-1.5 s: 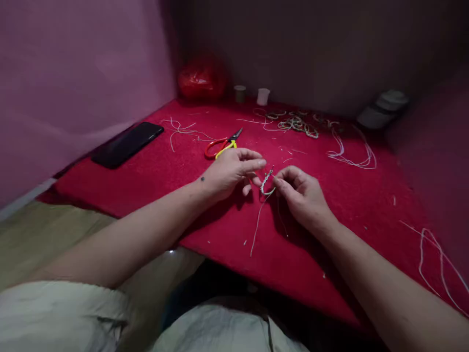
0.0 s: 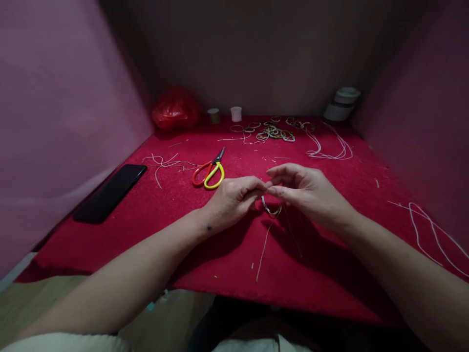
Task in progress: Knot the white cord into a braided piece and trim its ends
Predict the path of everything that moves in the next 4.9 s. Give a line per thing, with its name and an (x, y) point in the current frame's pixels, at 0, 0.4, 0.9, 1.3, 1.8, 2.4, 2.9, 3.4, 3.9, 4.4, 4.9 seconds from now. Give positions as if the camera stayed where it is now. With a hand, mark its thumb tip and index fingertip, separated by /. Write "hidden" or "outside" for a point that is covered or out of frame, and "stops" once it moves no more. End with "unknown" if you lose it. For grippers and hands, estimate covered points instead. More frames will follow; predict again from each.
left hand: (262, 193)/(266, 194) (260, 189)/(262, 187) (261, 190)/(262, 194) (261, 194)/(262, 198) (258, 194)/(260, 199) (261, 192)/(259, 200) (262, 194)/(262, 200) (260, 193)/(262, 201) (254, 191)/(256, 197) stops
right hand: (269, 187)/(268, 175) (265, 192)/(271, 198) (265, 193)/(270, 196) (265, 193)/(269, 196) (263, 195)/(268, 198) (264, 196)/(274, 201) (265, 196)/(274, 201) (264, 195)/(272, 200) (266, 202)/(272, 202) (265, 200)/(272, 200) (262, 198)/(270, 200)

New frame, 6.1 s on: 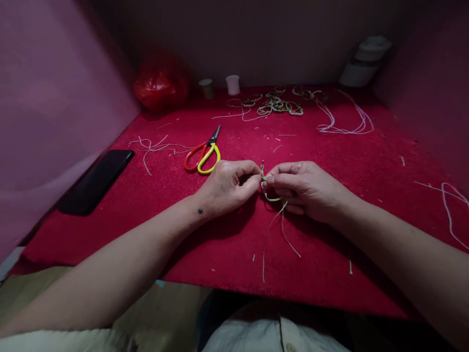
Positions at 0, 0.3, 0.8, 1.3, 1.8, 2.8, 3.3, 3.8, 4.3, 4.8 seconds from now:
green and white braided cord: (265, 189) (265, 189) (265, 189) (264, 188) (261, 188) (262, 190) (262, 189) (274, 189) stops
left hand: (258, 179)/(262, 185) (257, 177)/(260, 186) (257, 178)/(258, 187) (255, 183)/(254, 190) (257, 166)/(258, 179) (259, 183)/(258, 187) (261, 165)/(256, 181) (280, 208)/(268, 214) (275, 203)/(270, 209) (278, 202)/(270, 210)
right hand: (264, 182)/(271, 186) (266, 182)/(272, 187) (267, 183)/(270, 187) (264, 189)/(273, 193) (264, 184)/(276, 190) (263, 189)/(274, 191) (267, 176)/(273, 180) (271, 169)/(272, 171) stops

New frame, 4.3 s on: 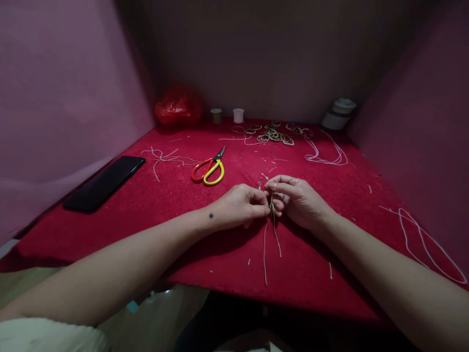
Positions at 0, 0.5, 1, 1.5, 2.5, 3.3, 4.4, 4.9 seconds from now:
left hand: (270, 213)/(266, 218) (272, 213)/(266, 219) (268, 215)/(265, 218) (257, 185)/(254, 186) (258, 198)/(251, 203) (261, 191)/(270, 187) (263, 186)/(257, 199) (263, 188)/(263, 192)
right hand: (268, 185)/(270, 186) (269, 186)/(270, 187) (270, 185)/(272, 185) (276, 183)/(279, 179) (264, 193)/(275, 197) (264, 188)/(270, 199) (267, 184)/(274, 195) (260, 191)/(266, 203)

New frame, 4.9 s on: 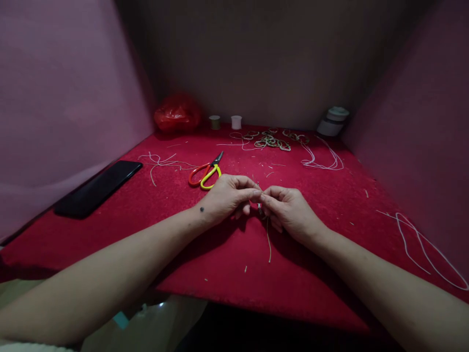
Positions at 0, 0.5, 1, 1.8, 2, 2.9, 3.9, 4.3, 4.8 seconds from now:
left hand: (260, 193)/(260, 196) (259, 191)/(257, 198) (255, 189)/(251, 196) (259, 194)/(256, 197) (259, 193)/(256, 196) (251, 182)/(257, 180) (250, 200)/(256, 199) (258, 198)/(264, 197) (260, 196)/(262, 201)
right hand: (257, 195)/(263, 208) (257, 197)/(265, 208) (259, 195)/(266, 206) (258, 197)/(264, 206) (259, 195)/(263, 203) (260, 192)/(267, 199) (259, 195)/(266, 203) (259, 197)/(267, 204) (260, 205)/(264, 209)

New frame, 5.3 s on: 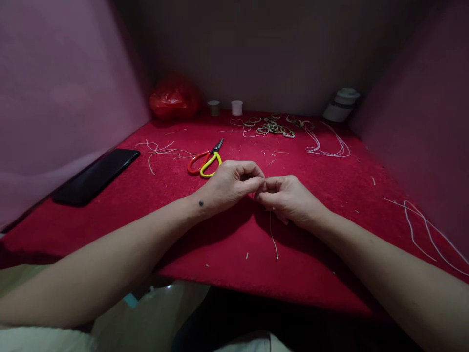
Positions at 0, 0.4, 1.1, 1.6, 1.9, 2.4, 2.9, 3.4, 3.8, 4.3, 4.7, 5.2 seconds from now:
left hand: (261, 182)/(265, 187) (263, 185)/(266, 189) (262, 186)/(258, 189) (260, 182)/(256, 181) (259, 182)/(257, 177) (260, 185)/(260, 179) (271, 185)/(273, 182) (264, 178)/(263, 180) (261, 180)/(262, 181) (256, 181)/(261, 184) stops
right hand: (261, 200)/(262, 203) (262, 205)/(265, 206) (259, 197)/(269, 203) (260, 188)/(265, 194) (260, 185)/(266, 193) (259, 186)/(269, 194) (258, 196)/(265, 203) (259, 201)/(268, 207) (264, 187)/(270, 192) (266, 182)/(272, 188) (266, 182)/(271, 186) (266, 181)/(269, 185)

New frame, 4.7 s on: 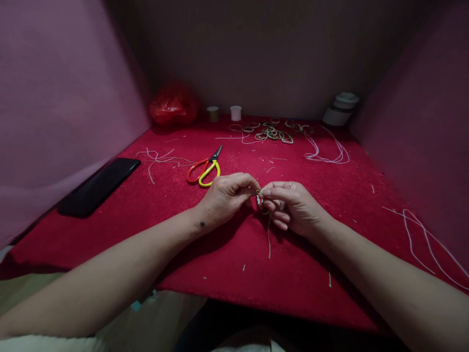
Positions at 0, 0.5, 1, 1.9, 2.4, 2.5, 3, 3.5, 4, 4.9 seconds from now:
left hand: (254, 191)/(258, 195) (255, 190)/(258, 197) (255, 191)/(258, 197) (261, 190)/(262, 193) (259, 192)/(262, 196) (259, 195)/(262, 197) (261, 198)/(264, 201) (265, 203)/(265, 209) (266, 204)/(268, 207) (259, 187)/(256, 187)
right hand: (263, 194)/(268, 198) (263, 193)/(266, 197) (262, 192)/(265, 198) (260, 191)/(267, 199) (265, 189)/(268, 195) (265, 188)/(268, 194) (265, 187)/(269, 194) (265, 185)/(268, 194) stops

